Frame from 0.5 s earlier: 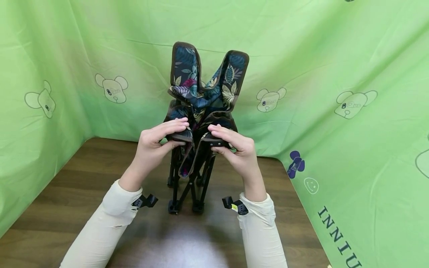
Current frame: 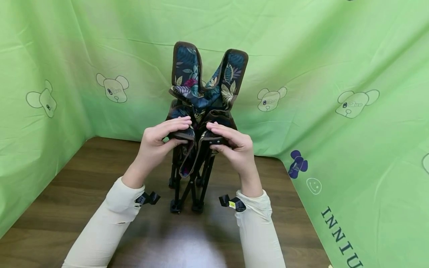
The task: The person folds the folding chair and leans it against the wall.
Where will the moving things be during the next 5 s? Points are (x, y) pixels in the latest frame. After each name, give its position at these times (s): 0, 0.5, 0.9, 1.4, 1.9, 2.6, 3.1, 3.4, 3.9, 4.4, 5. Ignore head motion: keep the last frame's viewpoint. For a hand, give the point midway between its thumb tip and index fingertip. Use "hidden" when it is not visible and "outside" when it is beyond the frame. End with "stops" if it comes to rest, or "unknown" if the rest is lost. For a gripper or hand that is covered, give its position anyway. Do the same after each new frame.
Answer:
left hand: (199, 134) (201, 132) (199, 130) (195, 131) (187, 133) (174, 143) (175, 158) (178, 166) (188, 178) (190, 179) (190, 180)
right hand: (222, 139) (221, 137) (220, 137) (222, 139) (228, 140) (243, 143) (251, 150) (249, 155) (235, 169) (222, 176) (218, 176)

